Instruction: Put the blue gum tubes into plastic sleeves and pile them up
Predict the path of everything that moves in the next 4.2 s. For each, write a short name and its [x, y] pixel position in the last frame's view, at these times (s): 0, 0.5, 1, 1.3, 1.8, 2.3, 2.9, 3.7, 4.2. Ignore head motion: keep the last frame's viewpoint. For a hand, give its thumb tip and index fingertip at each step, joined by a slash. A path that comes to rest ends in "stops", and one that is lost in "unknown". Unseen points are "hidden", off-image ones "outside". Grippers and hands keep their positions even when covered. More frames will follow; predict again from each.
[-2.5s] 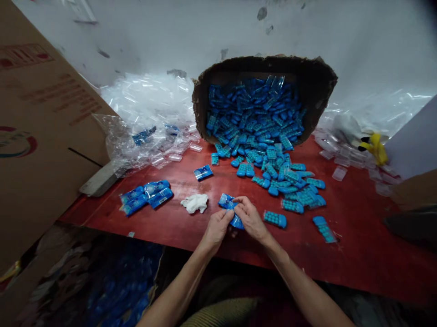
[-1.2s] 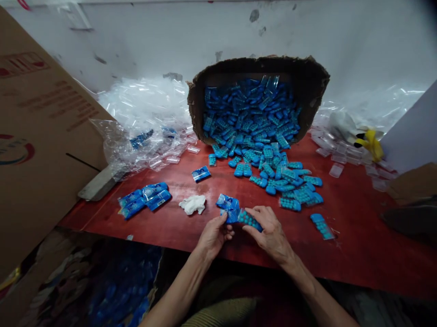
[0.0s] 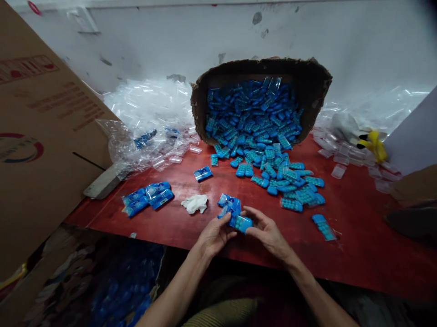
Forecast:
blue printed plastic sleeve: [230, 218] [234, 221] [234, 221] [233, 220] [230, 218] [227, 215] [161, 208] stops
blue gum tube: [241, 223] [239, 225] [238, 223] [235, 221] [232, 219] [228, 215] [161, 208] stops
left hand: [233, 215]/[235, 214] [239, 220]/[243, 213] [240, 222]/[243, 215] [238, 220]/[242, 215] [236, 222]/[240, 219] [235, 222]/[239, 220] [192, 207]/[196, 205] unknown
right hand: [246, 228]/[243, 208] [246, 240]/[240, 204] [247, 233]/[241, 203] [244, 229]/[241, 203] [244, 226]/[238, 209] [238, 228]/[235, 208] [234, 204]/[234, 205] [235, 210]/[234, 215] [235, 204]/[233, 206]

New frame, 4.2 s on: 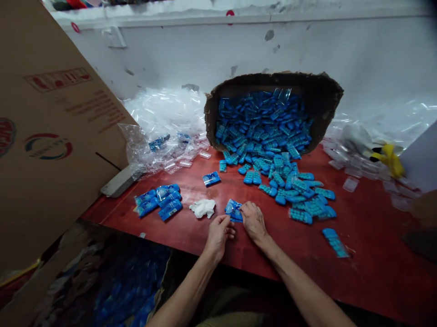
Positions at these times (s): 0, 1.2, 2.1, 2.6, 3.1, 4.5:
blue printed plastic sleeve: [234, 210] [240, 212] [243, 223] [243, 222] [243, 223] [242, 217]
blue gum tube: [300, 216] [300, 216] [300, 216] [300, 216] [300, 216] [290, 220]
left hand: [230, 215]/[230, 219] [243, 214]/[241, 217] [247, 221]/[246, 225] [247, 220]/[247, 226] [246, 219]/[245, 225] [237, 217]/[238, 224]
right hand: [242, 211]/[240, 212] [244, 212]/[243, 216] [249, 220]/[250, 227] [250, 219]/[248, 224] [251, 218]/[249, 226] [290, 225]/[290, 214]

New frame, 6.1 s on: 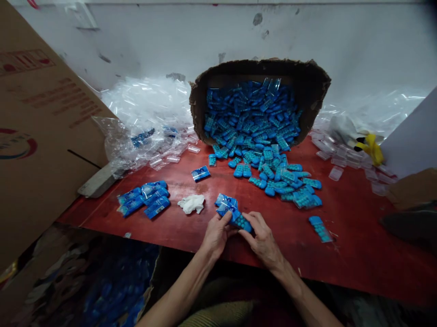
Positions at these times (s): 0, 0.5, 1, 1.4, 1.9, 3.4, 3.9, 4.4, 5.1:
blue printed plastic sleeve: [229, 213] [229, 212] [231, 213] [235, 219] [237, 220] [153, 197] stops
blue gum tube: [241, 222] [238, 220] [235, 220] [239, 225] [239, 224] [153, 197] stops
left hand: [231, 211]/[232, 212] [233, 215]/[234, 215] [233, 212]/[234, 215] [237, 223]/[243, 222] [238, 227]/[247, 221] [156, 199]/[171, 195] [219, 214]/[220, 213] [219, 215]/[221, 215] [228, 208]/[228, 212]
right hand: [243, 231]/[240, 214] [242, 229]/[242, 214] [242, 226]/[239, 218] [245, 235]/[243, 203] [244, 240]/[243, 205] [241, 214]/[236, 207] [230, 203]/[230, 206] stops

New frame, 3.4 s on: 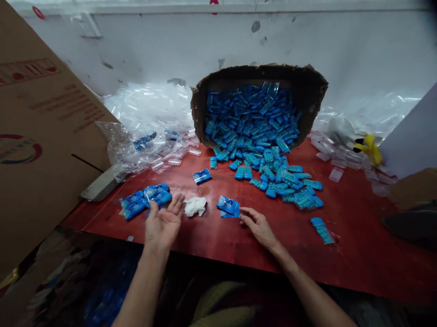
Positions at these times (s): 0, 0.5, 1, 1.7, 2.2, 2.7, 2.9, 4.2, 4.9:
blue printed plastic sleeve: [228, 205] [227, 206] [226, 207] [229, 207] [229, 204] [230, 206] [232, 207] [241, 215] [246, 217]
blue gum tube: [322, 230] [322, 230] [322, 230] [322, 230] [322, 230] [322, 230] [322, 230] [322, 230] [314, 224]
left hand: [160, 201]/[174, 198] [222, 216]/[223, 215] [222, 217]/[224, 217] [231, 210]/[231, 215] [233, 204]/[230, 206] [235, 205]/[233, 206] [237, 206]/[235, 208] unknown
right hand: [244, 216]/[239, 210] [232, 205]/[232, 208] [232, 204]/[233, 208] [232, 207]/[230, 209] [233, 205]/[232, 203] [233, 209]/[233, 205] [235, 208]/[232, 208] [250, 211]/[250, 221] [302, 219]/[308, 213]

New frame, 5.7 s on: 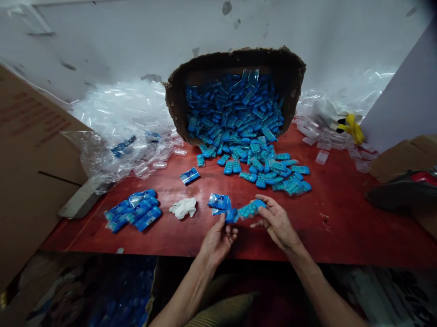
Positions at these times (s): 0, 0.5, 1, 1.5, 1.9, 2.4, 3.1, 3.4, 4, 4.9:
blue printed plastic sleeve: [229, 215] [225, 216] [223, 215] [221, 213] [220, 213] [223, 209] [227, 214] [227, 214] [237, 219] [236, 221]
blue gum tube: [251, 209] [244, 214] [241, 219] [238, 221] [236, 222] [235, 222] [233, 219] [232, 221] [240, 226] [239, 225]
left hand: [224, 214]/[227, 223] [222, 214]/[224, 225] [219, 211]/[221, 216] [221, 211]/[222, 213] [225, 213]/[222, 209] [228, 212]/[228, 210] [233, 217]/[235, 217] [233, 215]/[236, 218] [240, 223]/[248, 223] [244, 230]/[252, 227]
right hand: [261, 208]/[259, 197] [252, 219]/[254, 204] [247, 228]/[253, 212] [244, 232]/[253, 219] [242, 235]/[248, 224] [242, 234]/[244, 226] [240, 225]/[240, 212] [239, 229]/[240, 210] [248, 241]/[238, 208] [250, 235]/[239, 211]

